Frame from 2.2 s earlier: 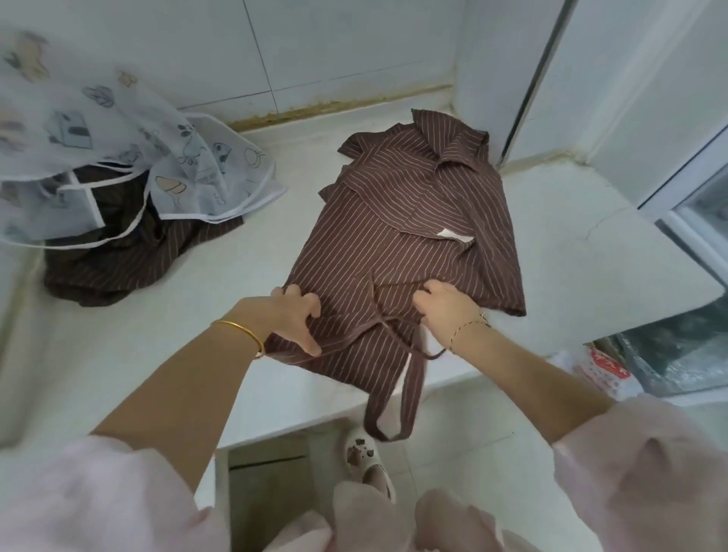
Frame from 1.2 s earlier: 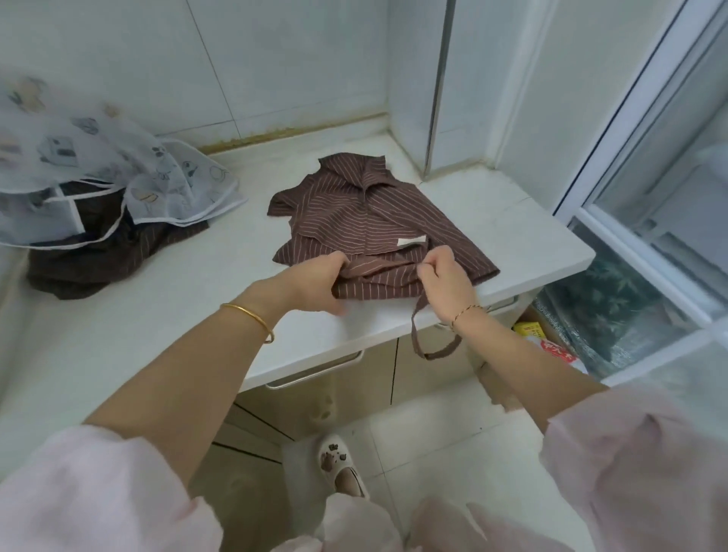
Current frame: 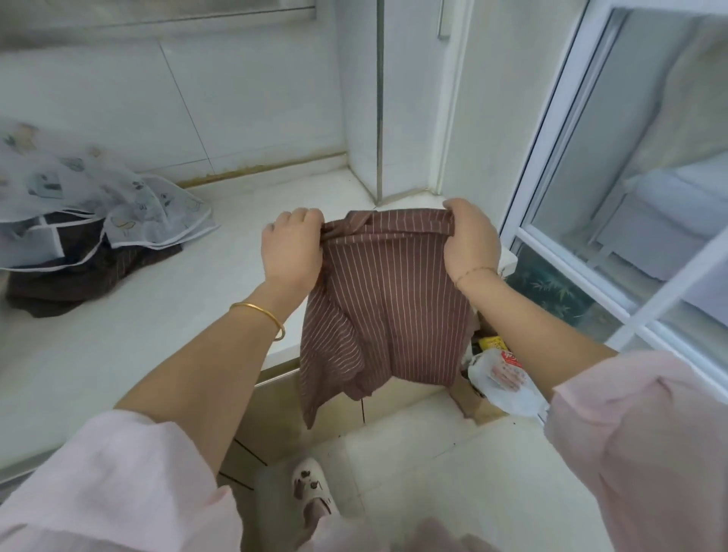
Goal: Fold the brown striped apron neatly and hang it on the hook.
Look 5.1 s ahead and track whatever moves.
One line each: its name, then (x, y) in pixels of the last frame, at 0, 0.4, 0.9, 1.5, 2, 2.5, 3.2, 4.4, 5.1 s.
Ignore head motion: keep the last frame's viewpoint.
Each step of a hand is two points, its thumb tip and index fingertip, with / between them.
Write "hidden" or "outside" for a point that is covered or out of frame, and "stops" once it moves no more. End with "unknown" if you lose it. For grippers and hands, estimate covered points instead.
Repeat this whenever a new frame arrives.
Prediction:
brown striped apron: (384, 305) (375, 402) (217, 273) (294, 275) (283, 280) (280, 255) (292, 273) (284, 261) (283, 231)
left hand: (303, 238)/(312, 232) (285, 311)/(280, 323) (131, 136)/(125, 136) (271, 261)/(265, 242) (239, 261)/(241, 263) (220, 185)/(224, 160) (222, 257)/(233, 235) (265, 246)/(262, 229) (329, 243)/(317, 256)
right hand: (466, 229)/(447, 204) (426, 289)/(422, 300) (252, 163)/(223, 99) (342, 227)/(338, 217) (308, 229)/(312, 233) (291, 184)/(299, 193) (281, 253)/(288, 238) (293, 195)/(303, 194) (349, 240)/(341, 243)

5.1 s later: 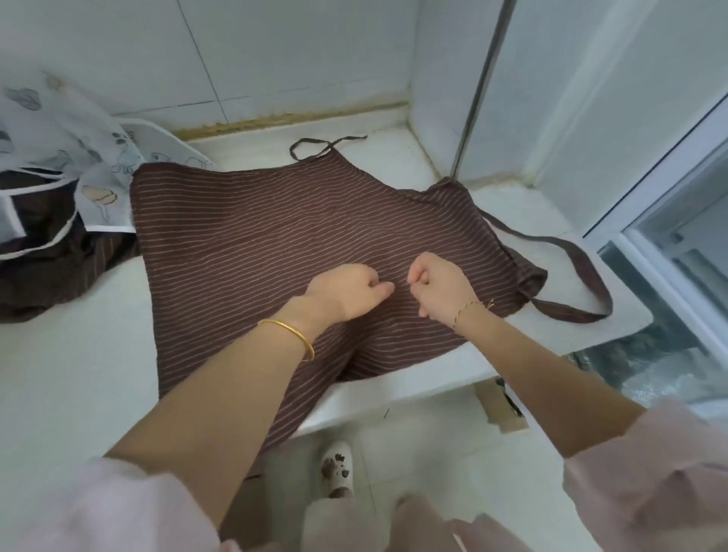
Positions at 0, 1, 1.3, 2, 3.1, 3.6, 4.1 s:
brown striped apron: (324, 256) (334, 294) (330, 295) (317, 304) (323, 311) (329, 313) (299, 285)
left hand: (391, 281)/(371, 300) (274, 375)/(279, 368) (234, 322)/(242, 319) (388, 412)/(362, 347) (370, 359)/(348, 298) (215, 403)/(217, 375) (168, 265)/(163, 252)
right hand: (420, 278)/(409, 284) (413, 367)/(396, 323) (394, 361)/(380, 306) (397, 325)/(391, 315) (409, 300)/(406, 300) (437, 246)/(436, 259) (371, 167)/(375, 182)

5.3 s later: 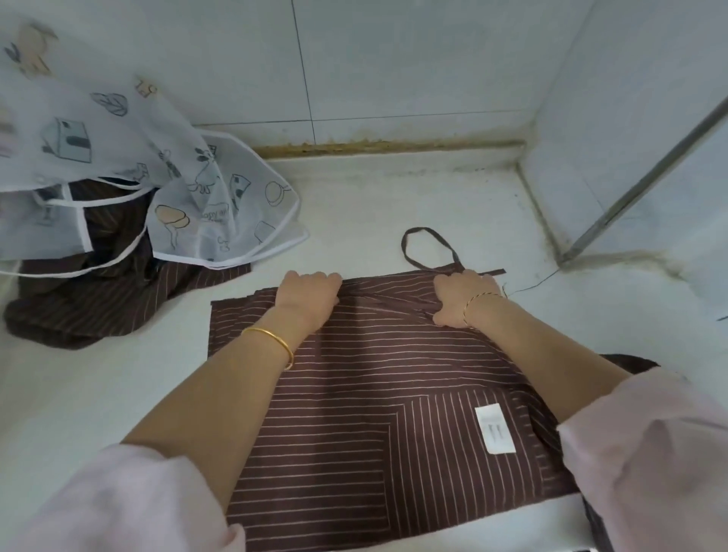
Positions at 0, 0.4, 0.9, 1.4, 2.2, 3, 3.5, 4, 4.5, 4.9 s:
brown striped apron: (392, 398) (374, 384) (374, 376) (381, 373) (372, 321) (407, 362) (427, 381) (428, 382) (419, 377) (430, 383)
left hand: (336, 289)/(331, 284) (275, 291)/(272, 288) (284, 271)/(289, 255) (389, 298)/(403, 264) (487, 386)/(495, 377) (564, 378)/(563, 378) (557, 329)/(557, 324) (598, 420)/(577, 334) (585, 427)/(574, 350) (620, 419)/(597, 359)
right hand: (430, 312)/(439, 291) (430, 268)/(431, 258) (423, 260)/(434, 247) (437, 202)/(463, 188) (606, 366)/(567, 359) (611, 439)/(613, 417) (658, 397)/(649, 392) (677, 417)/(676, 402) (683, 392)/(673, 360) (686, 379)/(679, 380)

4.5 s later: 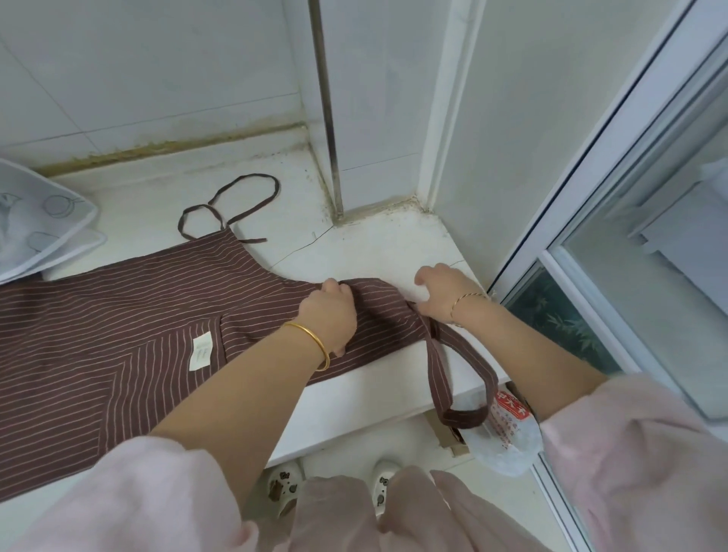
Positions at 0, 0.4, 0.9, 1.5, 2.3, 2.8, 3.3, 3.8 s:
brown striped apron: (159, 336) (162, 338) (161, 336) (170, 334) (174, 334) (175, 334) (183, 332) (183, 336)
left hand: (340, 350)/(335, 289) (368, 336)/(354, 292) (365, 340)/(362, 286) (364, 336)/(369, 280) (366, 328)/(371, 273) (393, 325)/(381, 284) (402, 326)/(387, 341) (416, 337)/(398, 339)
right hand: (415, 302)/(417, 279) (413, 291)/(401, 292) (437, 251)/(426, 256) (434, 250)/(424, 235) (460, 293)/(451, 296) (484, 249)/(478, 235) (432, 336)/(431, 328) (446, 324)/(441, 329)

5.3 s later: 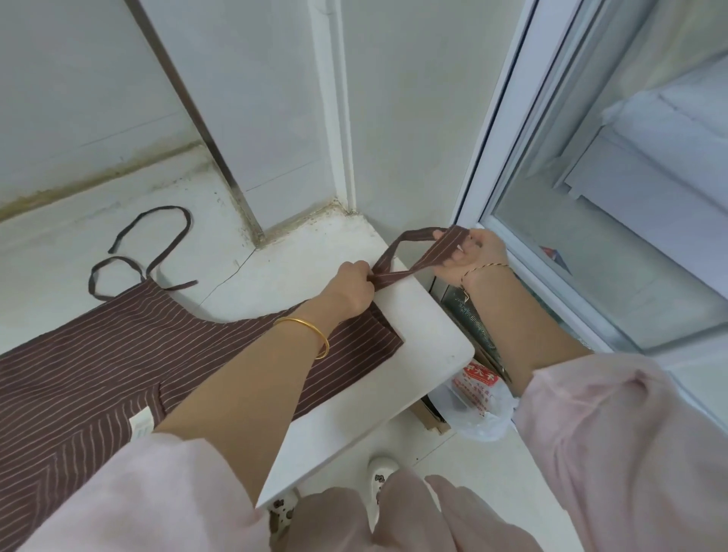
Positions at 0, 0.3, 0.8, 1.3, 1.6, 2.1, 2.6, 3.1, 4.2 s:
brown striped apron: (102, 404) (107, 398) (109, 396) (99, 403) (98, 415) (93, 416) (81, 421) (79, 411) (104, 407)
left hand: (363, 279)/(367, 280) (377, 286)/(369, 281) (365, 277)/(363, 279) (365, 293)/(353, 287) (386, 340)/(372, 285) (228, 272)/(264, 273) (222, 318)/(222, 308) (216, 366)/(215, 365) (248, 344)/(238, 343)
right hand: (461, 230)/(446, 227) (461, 241)/(458, 237) (496, 194)/(485, 200) (419, 261)/(415, 265) (392, 241)/(404, 248) (309, 305)/(290, 313) (337, 308)/(319, 287) (341, 310)/(329, 283) (349, 284)/(350, 277)

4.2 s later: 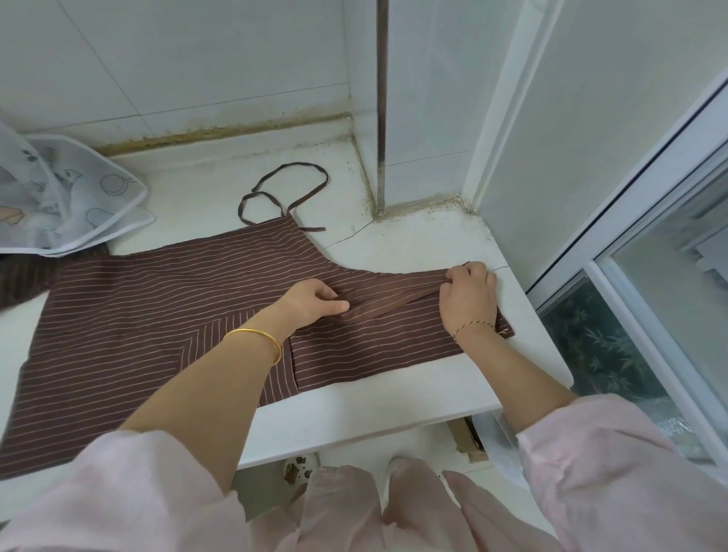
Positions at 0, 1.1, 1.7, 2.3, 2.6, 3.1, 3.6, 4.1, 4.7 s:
brown striped apron: (227, 313) (257, 317) (242, 309) (226, 310) (212, 274) (238, 304) (260, 298) (239, 307) (254, 292)
left hand: (349, 302)/(338, 298) (242, 303)/(225, 283) (184, 242)/(187, 226) (169, 243)/(167, 234) (120, 208)/(127, 198) (186, 312)/(188, 306) (263, 313)/(268, 267) (146, 309)/(148, 287) (261, 301)/(281, 277)
right hand: (454, 277)/(454, 271) (316, 304)/(320, 286) (267, 237)/(274, 227) (240, 222)/(246, 217) (261, 195)/(253, 194) (268, 321)/(271, 307) (339, 393)/(357, 375) (244, 311)/(250, 294) (290, 346)/(304, 319)

